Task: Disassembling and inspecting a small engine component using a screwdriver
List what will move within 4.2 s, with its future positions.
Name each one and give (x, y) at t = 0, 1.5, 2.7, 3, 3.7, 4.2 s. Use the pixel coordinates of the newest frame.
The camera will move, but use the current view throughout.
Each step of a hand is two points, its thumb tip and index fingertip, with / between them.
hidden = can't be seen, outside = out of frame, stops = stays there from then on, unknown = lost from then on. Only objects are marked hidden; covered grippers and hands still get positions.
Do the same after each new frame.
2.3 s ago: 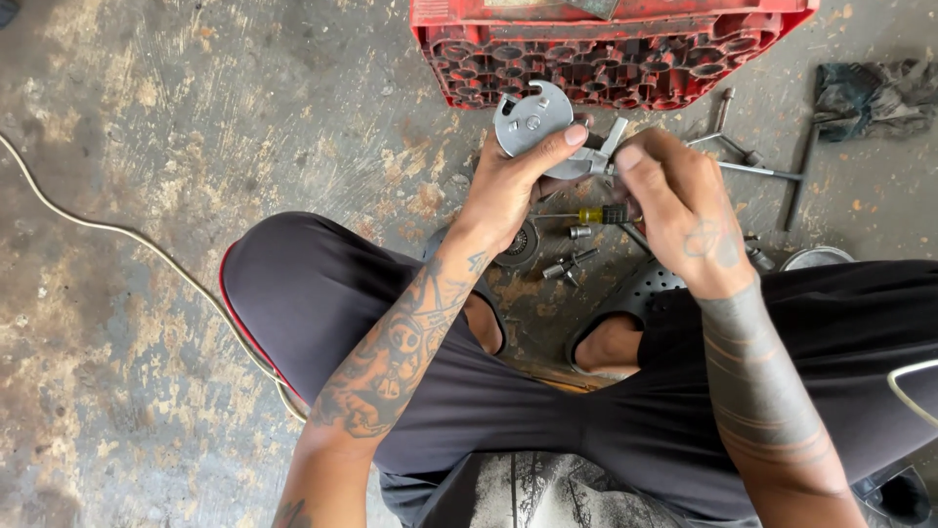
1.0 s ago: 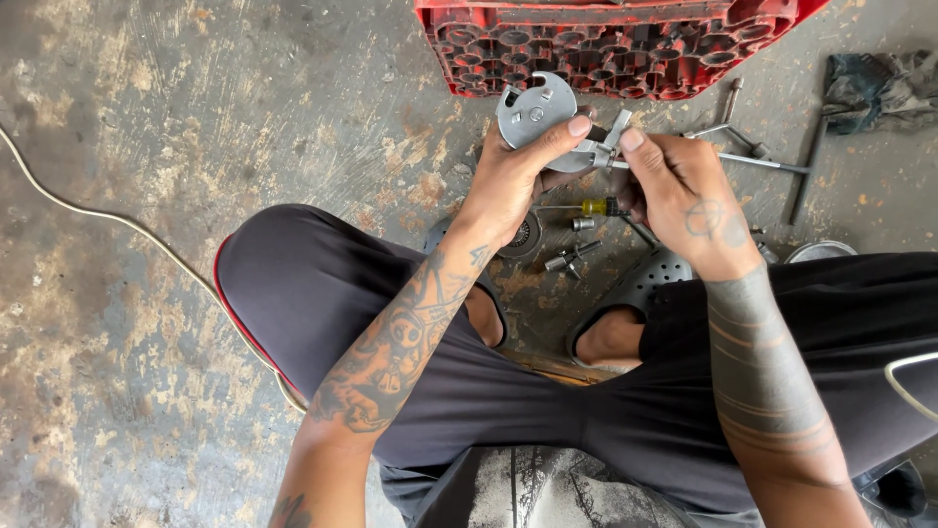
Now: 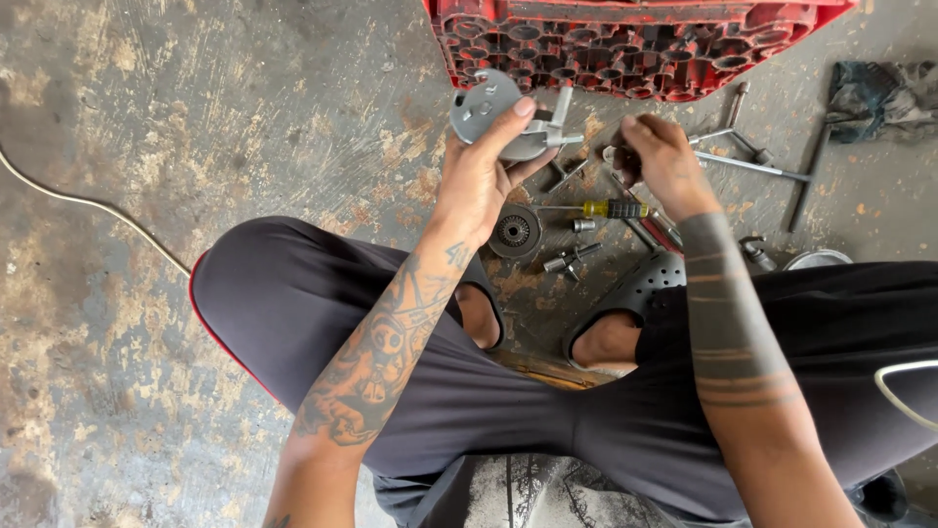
silver gear selector housing with round disc: (506, 122) (515, 143) (542, 162) stops
small dark piece of sandpaper: (624, 153) (640, 163) (654, 161) (655, 171) (644, 178) (646, 181)
left hand: (521, 118)/(522, 98) (538, 135)/(533, 122) (566, 166)/(562, 146) (562, 163)/(558, 142) (562, 164)/(556, 142) (568, 169)/(555, 140)
right hand: (626, 127)/(610, 140) (652, 144)/(653, 135) (663, 165)/(660, 133) (677, 142)/(657, 130) (666, 136)/(625, 205) (673, 133)/(631, 213)

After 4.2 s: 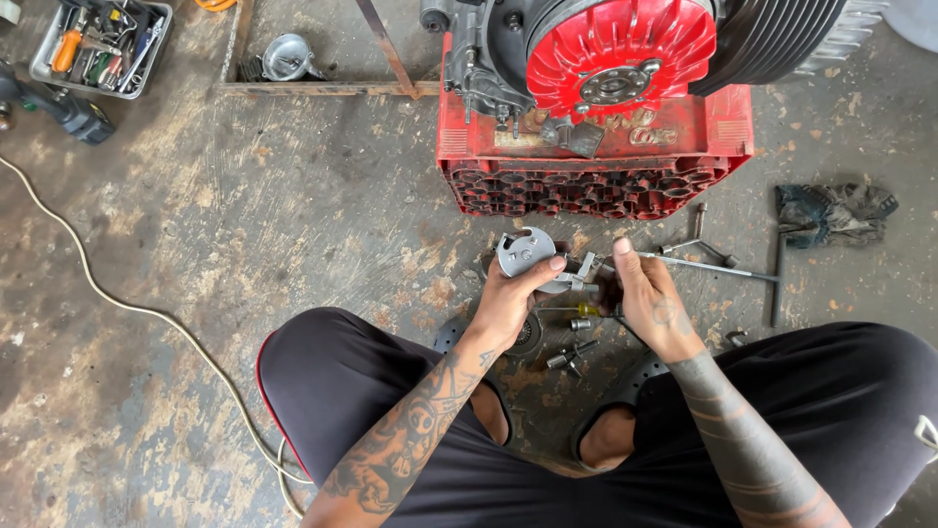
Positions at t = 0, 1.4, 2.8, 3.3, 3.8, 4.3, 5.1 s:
silver gear selector housing with round disc: (536, 260) (531, 262) (548, 266) (546, 265) (537, 259) (543, 261) (486, 188)
small dark piece of sandpaper: (608, 274) (598, 266) (614, 270) (612, 248) (597, 248) (601, 269) (596, 271)
left hand: (554, 267)/(544, 246) (550, 263)/(543, 250) (568, 271)/(569, 256) (565, 271)/(564, 257) (564, 254)/(548, 251) (558, 257)/(546, 249) (488, 195)/(474, 184)
right hand: (622, 241)/(601, 299) (606, 250)/(594, 275) (626, 253)/(625, 276) (609, 262)/(603, 260) (594, 254)/(589, 262) (605, 247)/(602, 279) (612, 252)/(596, 261)

